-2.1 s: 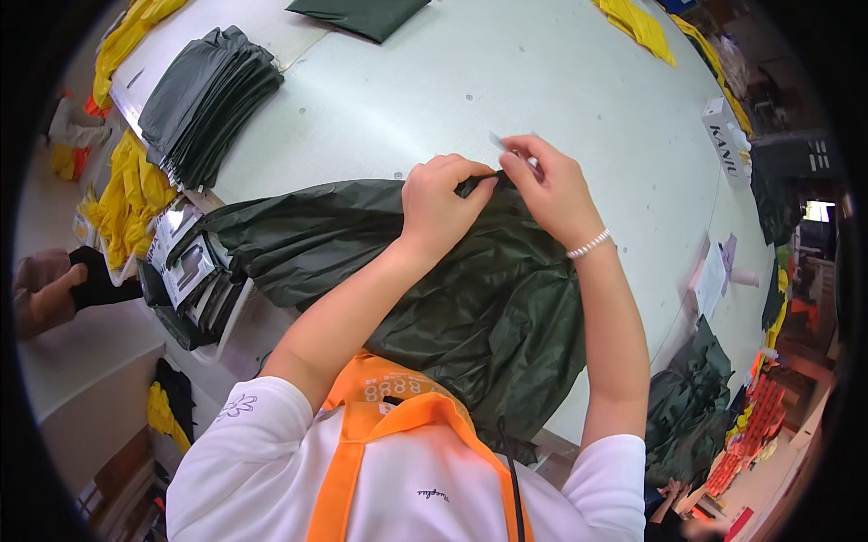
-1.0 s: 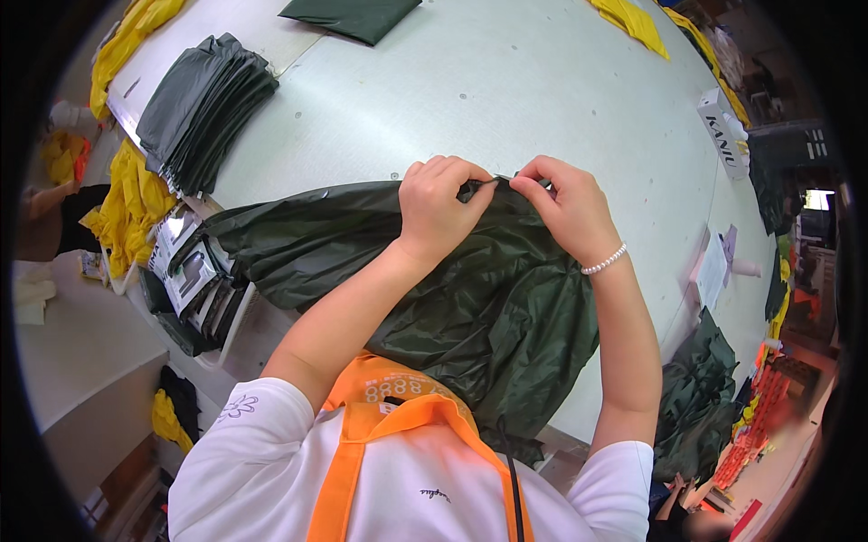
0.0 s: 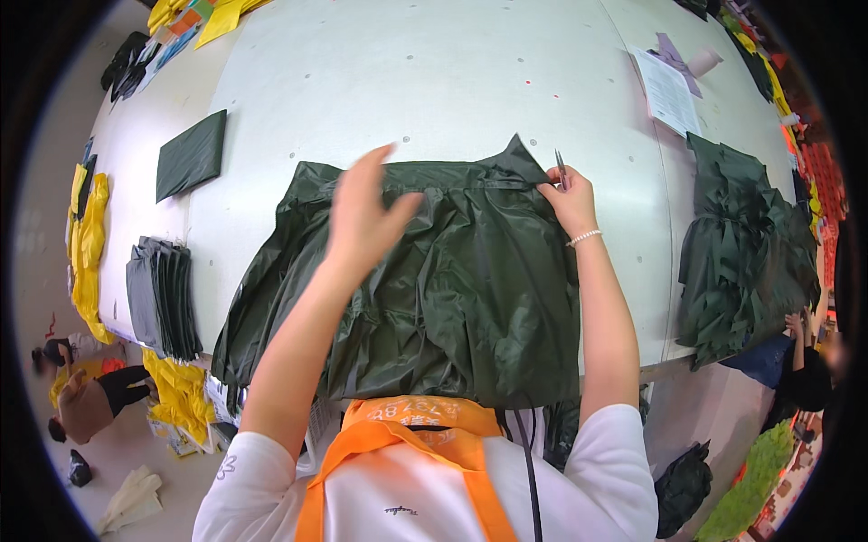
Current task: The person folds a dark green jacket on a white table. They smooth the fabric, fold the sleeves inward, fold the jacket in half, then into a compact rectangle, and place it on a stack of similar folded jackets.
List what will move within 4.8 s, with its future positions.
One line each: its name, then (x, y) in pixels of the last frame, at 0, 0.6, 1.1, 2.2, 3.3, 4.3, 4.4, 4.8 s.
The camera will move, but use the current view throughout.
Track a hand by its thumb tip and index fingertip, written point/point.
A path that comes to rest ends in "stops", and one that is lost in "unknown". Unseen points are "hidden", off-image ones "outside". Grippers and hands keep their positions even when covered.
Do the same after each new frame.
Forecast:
dark green jacket: (427, 291) (435, 310) (430, 319) (427, 300) (421, 523) (393, 311) (403, 298) (419, 211)
small pink thread snips: (562, 171) (567, 253) (524, 250) (650, 237) (655, 253) stops
left hand: (412, 197)/(387, 147) (467, 238)/(474, 235) (468, 253)/(476, 246) (426, 305)/(400, 274) outside unknown
right hand: (538, 187)/(545, 180) (538, 253)/(547, 237) (517, 255)/(514, 255) (632, 236)/(652, 229) (489, 450)/(492, 443) outside outside (457, 282)/(469, 237)

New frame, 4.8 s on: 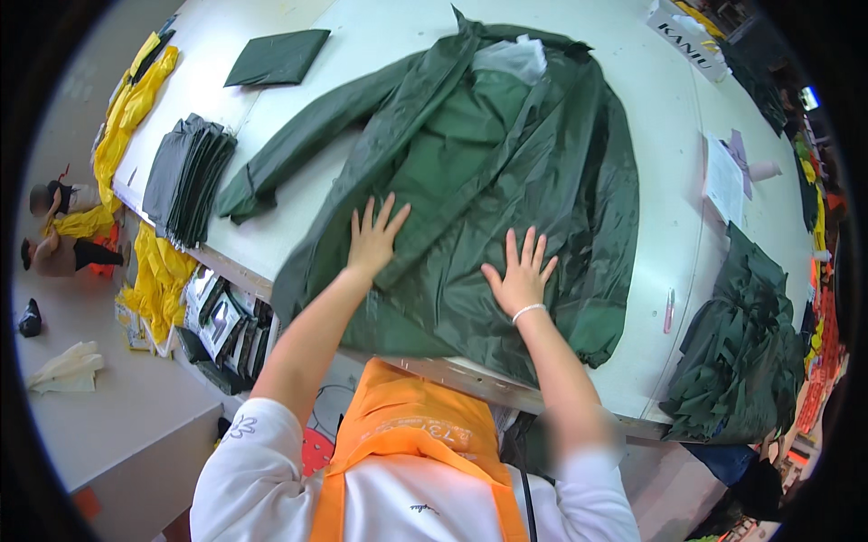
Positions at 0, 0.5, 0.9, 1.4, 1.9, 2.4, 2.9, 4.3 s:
dark green jacket: (475, 190) (445, 184) (431, 183) (487, 230) (490, 249) (501, 254) (485, 240) (424, 186)
small pink thread snips: (669, 312) (669, 312) (669, 312) (672, 301) (667, 288) (515, 362) (504, 338) (368, 217)
left hand: (391, 242)/(405, 204) (279, 265)/(275, 272) (201, 194)/(203, 200) (405, 332)/(411, 328) (448, 353)/(447, 353) (477, 352)/(478, 347) (472, 355)/(475, 350) (304, 219)/(309, 207)
right hand: (486, 267)/(513, 230) (435, 312)/(438, 274) (506, 328)/(489, 305) (663, 307)/(670, 301) (658, 287)/(659, 280) (504, 360)/(510, 344) (487, 337)/(498, 303) (366, 222)/(370, 225)

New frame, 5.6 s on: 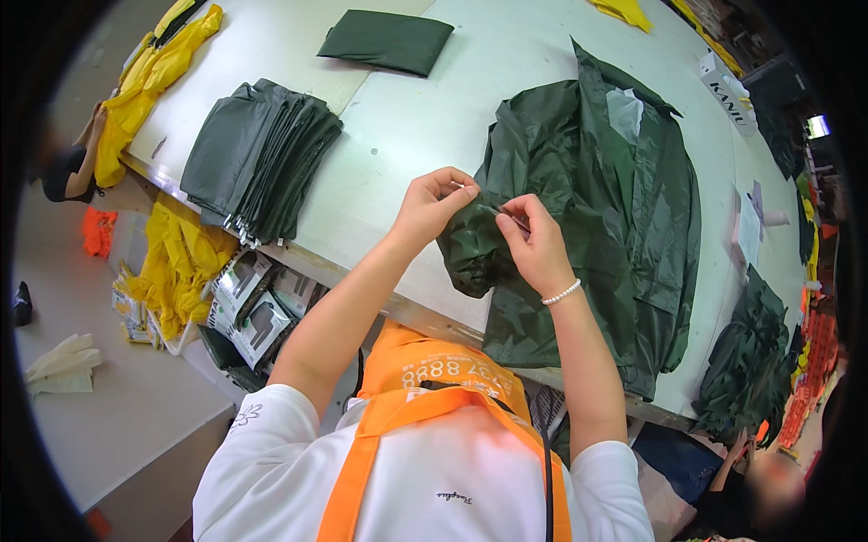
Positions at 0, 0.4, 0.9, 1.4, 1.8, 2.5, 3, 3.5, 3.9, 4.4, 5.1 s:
dark green jacket: (597, 224) (594, 221) (605, 206) (600, 211) (609, 214) (609, 226) (609, 226) (601, 223) (603, 218) (603, 221) (609, 236)
small pink thread snips: (515, 220) (495, 209) (508, 233) (494, 223) (574, 198) (599, 293) (583, 279) (568, 271) (549, 275) (549, 278) (567, 332)
left hand: (473, 191)/(473, 191) (470, 187)/(471, 187) (448, 150)/(454, 154) (449, 161)/(441, 153) (479, 204)/(470, 202) (461, 223)/(471, 213) (498, 260)/(505, 255) (492, 256)/(492, 252) (499, 262)/(503, 260) (500, 266)/(506, 264) (357, 239)/(365, 221)
right hand: (501, 217)/(510, 214) (487, 213)/(499, 208) (490, 253)/(507, 226) (476, 225)/(490, 225) (530, 204)/(546, 204) (572, 278)/(587, 288) (544, 270)/(545, 259) (561, 264)/(558, 257) (542, 277)/(553, 271) (542, 281)/(555, 280) (561, 331)/(573, 323)

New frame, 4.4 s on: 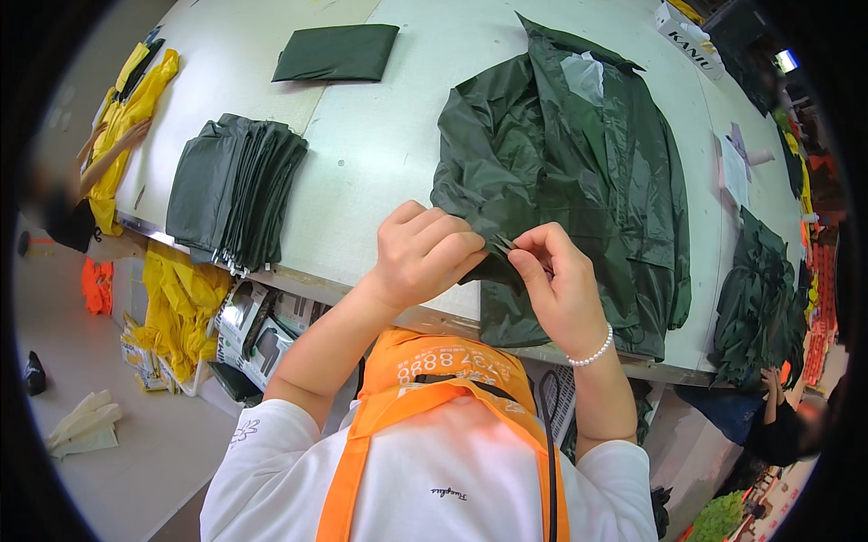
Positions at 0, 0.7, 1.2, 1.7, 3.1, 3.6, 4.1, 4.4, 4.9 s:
dark green jacket: (563, 183) (582, 200) (595, 229) (603, 247) (666, 276) (669, 276) (667, 273) stops
small pink thread snips: (518, 251) (559, 305) (622, 344) (633, 344) (679, 345) (682, 342) (679, 340) (689, 339) (699, 322)
left hand: (468, 249)/(470, 244) (334, 249)/(337, 231) (571, 341)/(590, 304) (527, 318)/(533, 295) (650, 329)/(662, 333) (652, 329)/(665, 331) (653, 329)/(661, 331) (652, 325)/(661, 323) (677, 307)/(668, 316)
right hand: (511, 256)/(525, 252) (552, 304)/(563, 295) (617, 348)/(625, 330) (631, 343)/(633, 334) (674, 348)/(679, 342) (676, 345)/(681, 340) (675, 346)/(679, 340) (682, 340)/(688, 333) (690, 319)/(690, 314)

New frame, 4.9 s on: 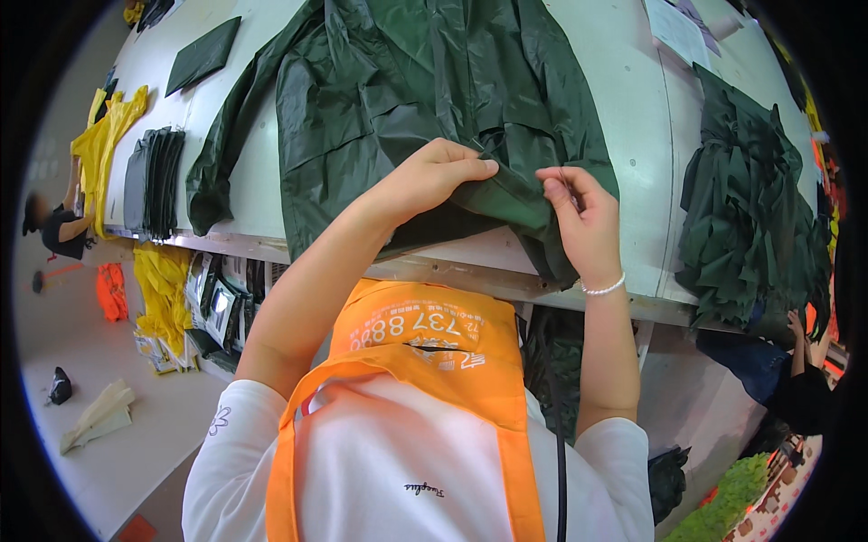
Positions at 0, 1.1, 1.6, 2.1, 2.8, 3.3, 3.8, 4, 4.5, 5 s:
dark green jacket: (441, 108) (435, 107) (436, 114) (432, 110) (433, 108) (432, 109) (436, 116) (444, 120) (425, 139) (421, 141)
small pink thread snips: (570, 192) (561, 199) (619, 167) (533, 203) (521, 189) (523, 194) (572, 204) (571, 205) (593, 229) (606, 245)
left hand: (489, 167)/(485, 186) (494, 158)/(495, 174) (492, 152)/(498, 172) (501, 150)/(496, 168) (508, 157)/(500, 178) (506, 162)/(497, 173) (500, 162)/(492, 173) (495, 171)/(485, 184) (389, 256)/(378, 261) (422, 243)/(423, 217)
right hand: (542, 187)/(543, 179) (529, 193)/(534, 195) (587, 157)/(581, 173) (526, 204)/(543, 195) (518, 197)/(533, 186) (517, 199)/(532, 189) (545, 204)/(551, 188) (542, 201)/(548, 198) (573, 372)/(580, 376) (587, 233)/(584, 235)

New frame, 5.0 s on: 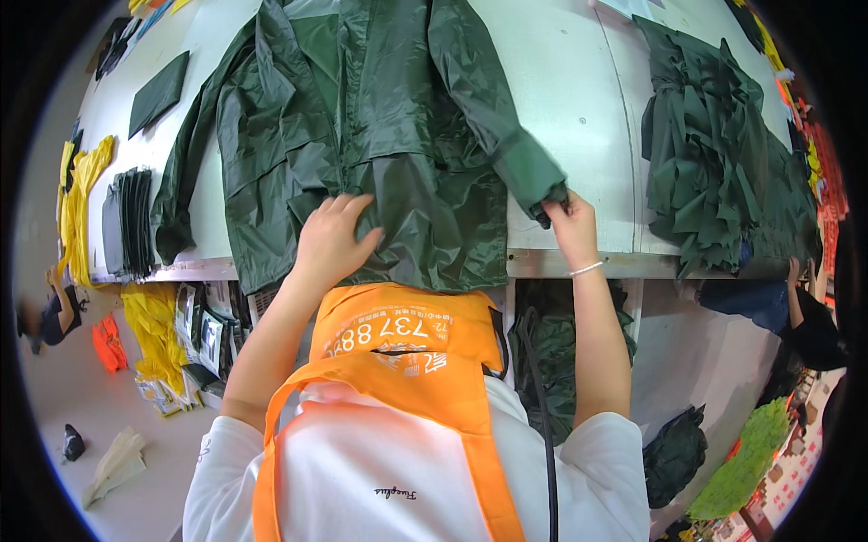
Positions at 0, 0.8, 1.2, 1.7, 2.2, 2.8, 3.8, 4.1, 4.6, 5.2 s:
dark green jacket: (359, 135) (360, 143) (375, 140) (375, 140) (376, 139) (373, 134) (377, 123) (376, 124) (369, 127) (366, 129)
small pink thread snips: (567, 206) (549, 204) (561, 201) (547, 216) (517, 204) (515, 145) (527, 189) (530, 198) (504, 212) (529, 231)
left hand: (375, 234)/(372, 208) (372, 128)/(367, 102) (326, 160)/(313, 105) (500, 176)/(499, 173) (510, 170)/(509, 168) (482, 148)/(475, 144) (497, 115)/(488, 114) (489, 103)/(479, 114) (460, 82)/(463, 96) (424, 79)/(432, 91)
right hand: (544, 197)/(542, 200) (528, 203)/(534, 193) (539, 196)/(543, 198) (537, 212)/(547, 208) (512, 209)/(523, 204) (507, 149)/(515, 156) (514, 192)/(523, 187) (515, 202)/(523, 200) (491, 216)/(497, 208) (504, 234)/(508, 220)

